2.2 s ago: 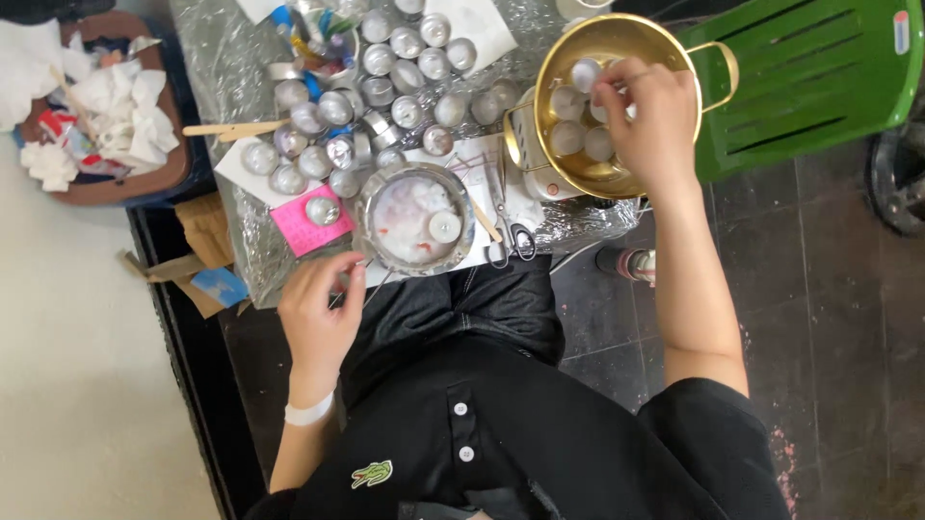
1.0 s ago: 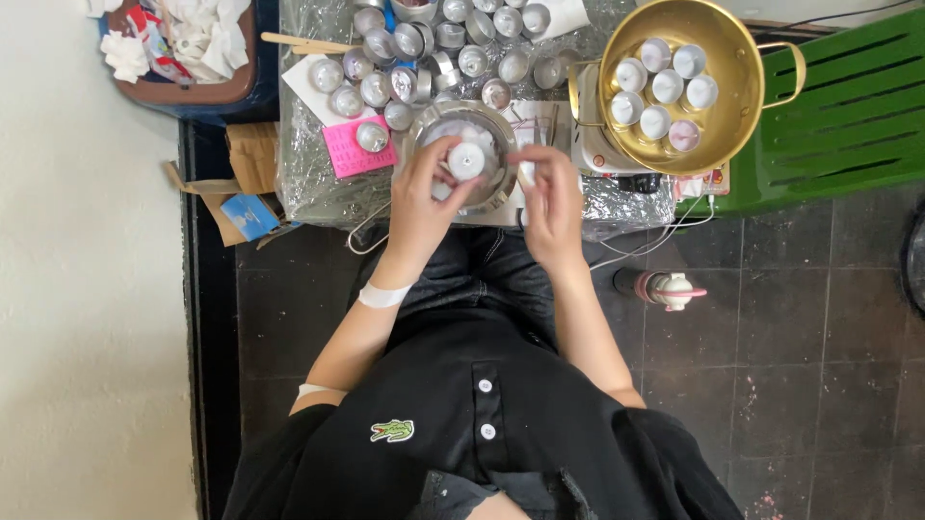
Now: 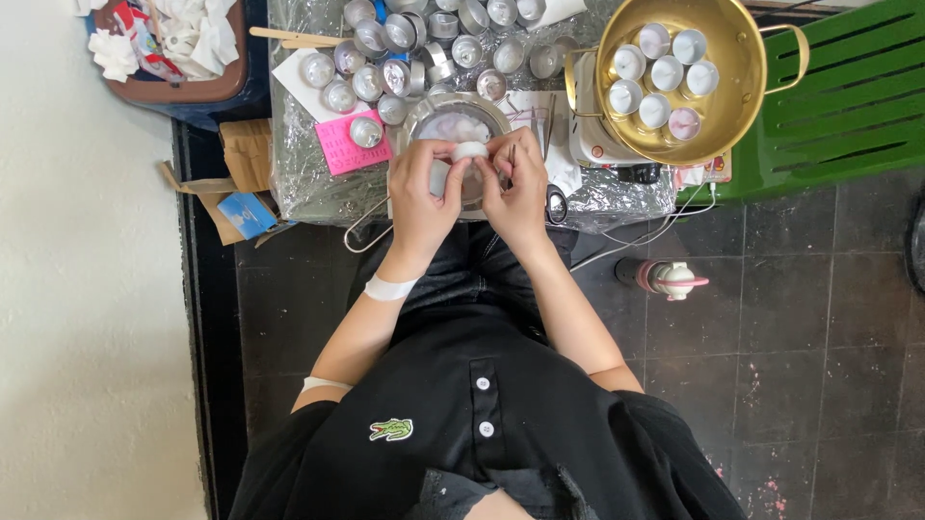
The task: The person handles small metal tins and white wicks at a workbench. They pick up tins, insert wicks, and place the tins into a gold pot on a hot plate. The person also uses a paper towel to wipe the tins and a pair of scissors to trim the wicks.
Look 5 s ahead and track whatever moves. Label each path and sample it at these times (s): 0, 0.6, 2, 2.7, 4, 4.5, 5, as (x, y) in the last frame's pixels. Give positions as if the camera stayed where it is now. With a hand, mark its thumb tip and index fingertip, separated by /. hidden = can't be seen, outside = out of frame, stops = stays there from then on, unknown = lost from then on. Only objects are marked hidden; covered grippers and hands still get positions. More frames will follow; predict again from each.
white wax disc: (468, 150) (472, 156) (463, 149) (472, 152) (474, 164) (470, 165) (455, 168)
metal tweezers: hidden hidden (508, 221) (536, 143) (509, 181) (507, 182) (492, 173)
left hand: (466, 159)/(451, 150) (468, 163)/(447, 163) (450, 160)/(459, 144) (469, 165)/(457, 158) (467, 182)/(466, 177) (454, 175)/(474, 171) (436, 171)/(450, 171)
right hand: (480, 157)/(508, 174) (480, 165)/(504, 191) (481, 164)/(506, 180) (481, 166)/(513, 160) (480, 180)/(507, 171) (478, 182)/(507, 167) (464, 186)/(493, 170)

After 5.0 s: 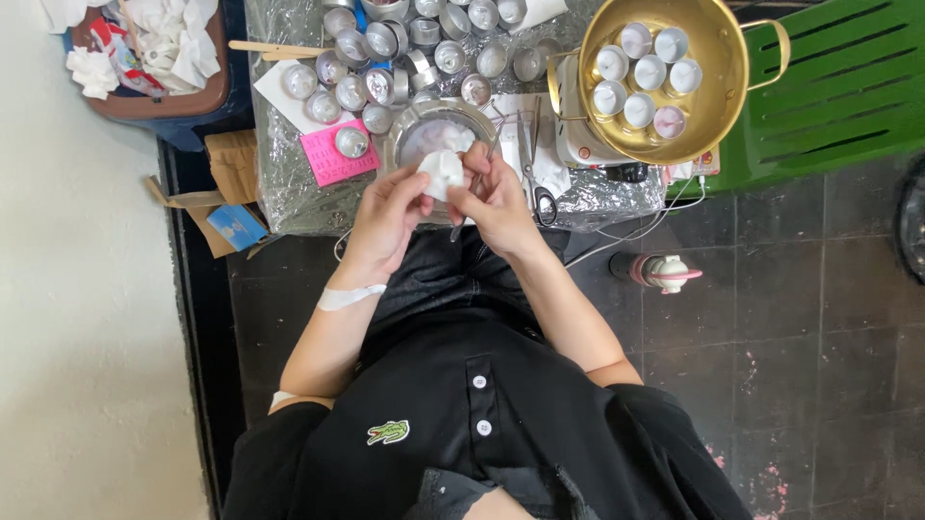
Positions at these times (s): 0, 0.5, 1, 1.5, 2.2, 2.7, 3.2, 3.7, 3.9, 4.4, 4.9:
white wax disc: (441, 173) (444, 165) (458, 151) (456, 151) (460, 138) (471, 145) (473, 145) (473, 144) (474, 146) (469, 152) (464, 160)
metal tweezers: (478, 176) (479, 173) (511, 164) (500, 148) (504, 149) (500, 155) (496, 161) (489, 173) (493, 182) (492, 193) (505, 199)
left hand: (423, 177)/(437, 176) (420, 162)/(427, 171) (445, 168)/(454, 155) (455, 166)/(453, 150) (451, 146)/(444, 137) (459, 143)/(465, 142) (458, 138)/(471, 138) (449, 140)/(451, 158) (447, 141)/(444, 156) (440, 150)/(442, 162) (466, 176)/(471, 163)
right hand: (451, 191)/(479, 174) (451, 182)/(479, 169) (470, 170)/(498, 157) (456, 167)/(486, 154) (458, 158)/(487, 151) (467, 164)/(494, 159) (468, 167)/(472, 150) (479, 169)/(468, 149) (490, 171)/(470, 142) (498, 180)/(479, 147) (483, 166)/(496, 169)

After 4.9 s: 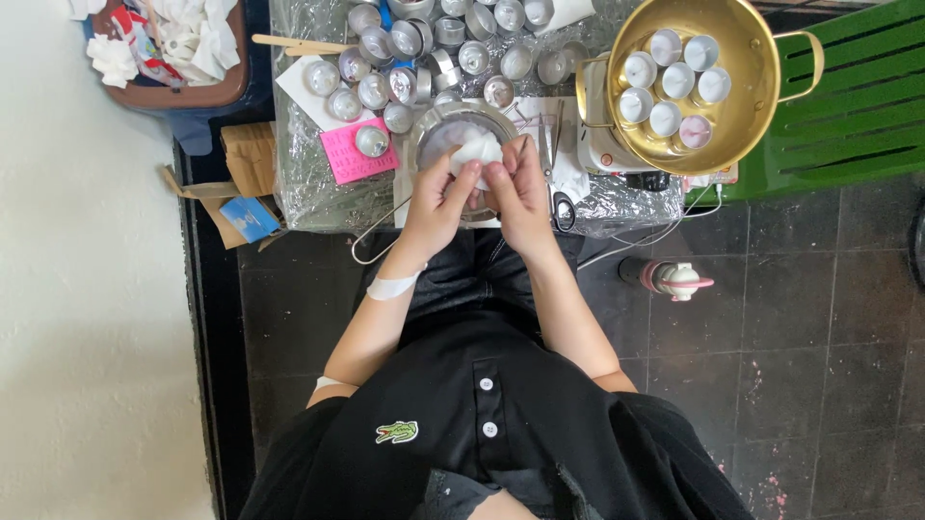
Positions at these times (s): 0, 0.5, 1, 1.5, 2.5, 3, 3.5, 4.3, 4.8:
white wax disc: (477, 153) (484, 163) (469, 152) (457, 143) (477, 131) (504, 52) (490, 109) (500, 122) (495, 80)
metal tweezers: (517, 195) (523, 173) (512, 119) (501, 97) (529, 66) (537, 76) (545, 85) (555, 76) (569, 33)
left hand: (478, 170)/(484, 157) (477, 182)/(485, 203) (472, 185)/(467, 204) (459, 183)/(454, 202) (458, 205)/(464, 214) (435, 184)/(430, 195) (464, 176)/(449, 160) (487, 178)/(483, 199) (473, 186)/(478, 162)
right hand: (496, 160)/(510, 164) (514, 148)/(531, 159) (494, 118)/(512, 129) (474, 99)/(498, 112) (501, 67)/(528, 88) outside/(573, 16) (524, 58)/(542, 81) (558, 39)/(574, 60) (543, 32)/(562, 50)

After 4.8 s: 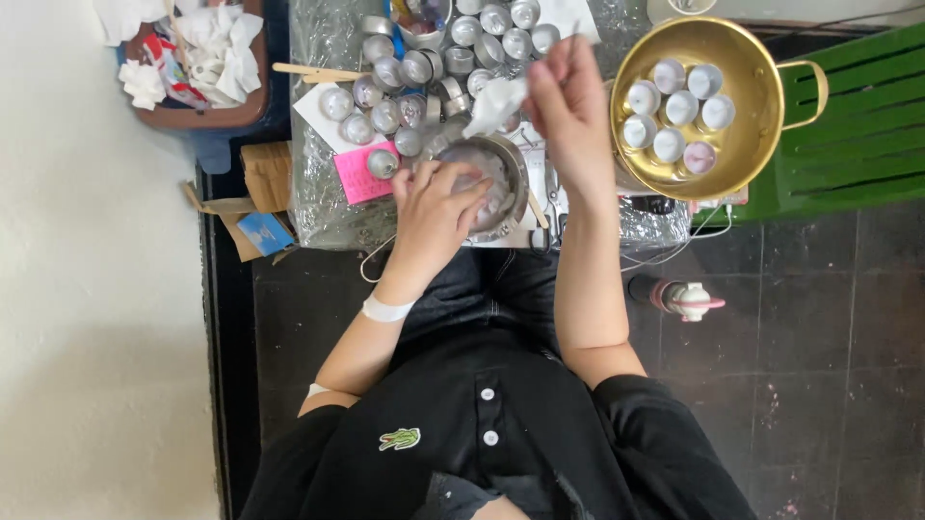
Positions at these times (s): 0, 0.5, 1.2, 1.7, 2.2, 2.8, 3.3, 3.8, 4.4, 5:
white wax disc: (496, 104) (477, 154) (461, 177) hidden hidden hidden hidden hidden hidden hidden
metal tweezers: (565, 61) (528, 115) (517, 193) (508, 251) hidden hidden hidden (513, 140) (529, 147) (542, 178)
left hand: (476, 203)/(482, 180) (449, 178)/(458, 145) (478, 177)/(462, 172) (416, 199)/(410, 189) (463, 205)/(456, 173) (460, 210)/(451, 194) (481, 229)/(464, 185) (489, 239)/(469, 196) (448, 201)/(444, 169) outside
right hand: (541, 59)/(559, 75) (501, 115)/(522, 120) (475, 134)/(496, 141) (431, 139)/(461, 135) (461, 169)/(480, 159) (488, 168)/(507, 173) (518, 170)/(510, 139) (503, 168)/(520, 129) (521, 171)/(545, 139) outside

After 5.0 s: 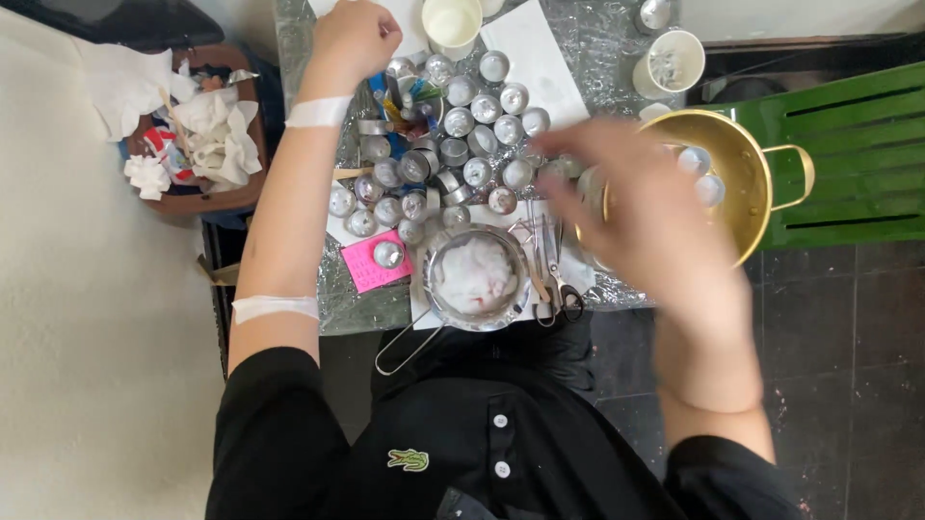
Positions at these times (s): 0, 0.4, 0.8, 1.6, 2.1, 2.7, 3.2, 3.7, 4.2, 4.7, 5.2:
small metal tin: (438, 69) (438, 69) hidden hidden (385, 86) (139, 130) (121, 161) (118, 174) (116, 185) stops
left hand: (396, 35)/(394, 34) (390, 33)/(390, 33) (382, 31)/(379, 32) (397, 47)/(396, 5) (394, 113)/(370, 66) (167, 137)/(131, 122) (155, 172)/(99, 150) (106, 184)/(92, 169) (147, 191)/(100, 175) (143, 180)/(101, 173) (138, 177)/(99, 176)
right hand: (534, 186)/(531, 149) (472, 44)/(466, 34) (436, 47)/(437, 38) unknown

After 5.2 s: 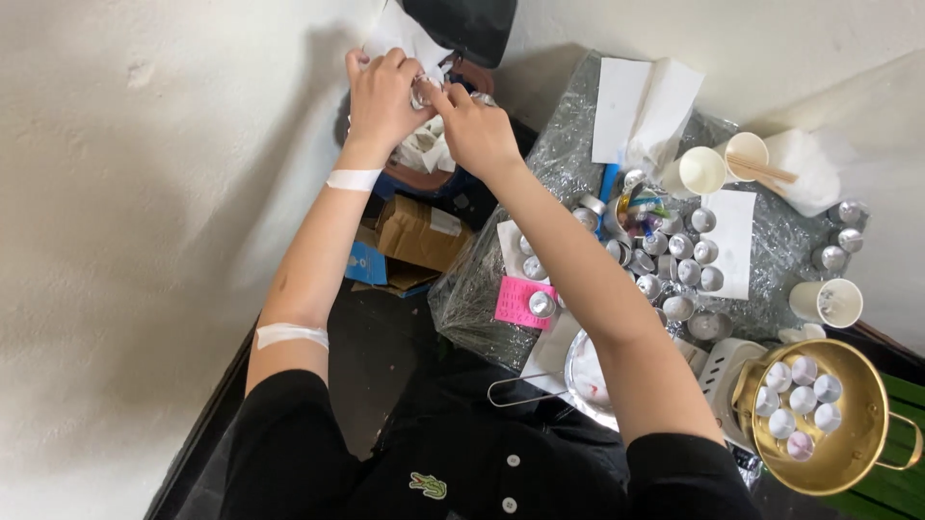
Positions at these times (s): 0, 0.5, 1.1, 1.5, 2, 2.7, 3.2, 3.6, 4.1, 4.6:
small metal tin: (422, 92) (422, 89) (425, 56) (518, 82) (602, 98) (619, 114) (636, 88) (618, 102) (617, 107) (622, 92)
white paper towel: (662, 113) (662, 113) (662, 113) (670, 88) (620, 102) (650, 99) (656, 104) (655, 107) (649, 113) (680, 107)
left hand: (436, 102)/(419, 82) (438, 101)/(419, 74) (400, 53)/(449, 53) (506, 85)/(525, 62) (599, 99)/(602, 92) (629, 79)/(629, 114) (626, 72)/(646, 102) (617, 78)/(632, 109) (616, 85)/(634, 106) (618, 62)/(631, 108)
right hand: (454, 124)/(428, 81) (453, 118)/(428, 78) (520, 76)/(520, 52) (653, 115)/(658, 96) (630, 113)/(636, 106) (647, 113)/(639, 103) (679, 98)/(671, 90) (646, 106)/(647, 90) (638, 116)/(639, 110) (706, 89)/(718, 80)

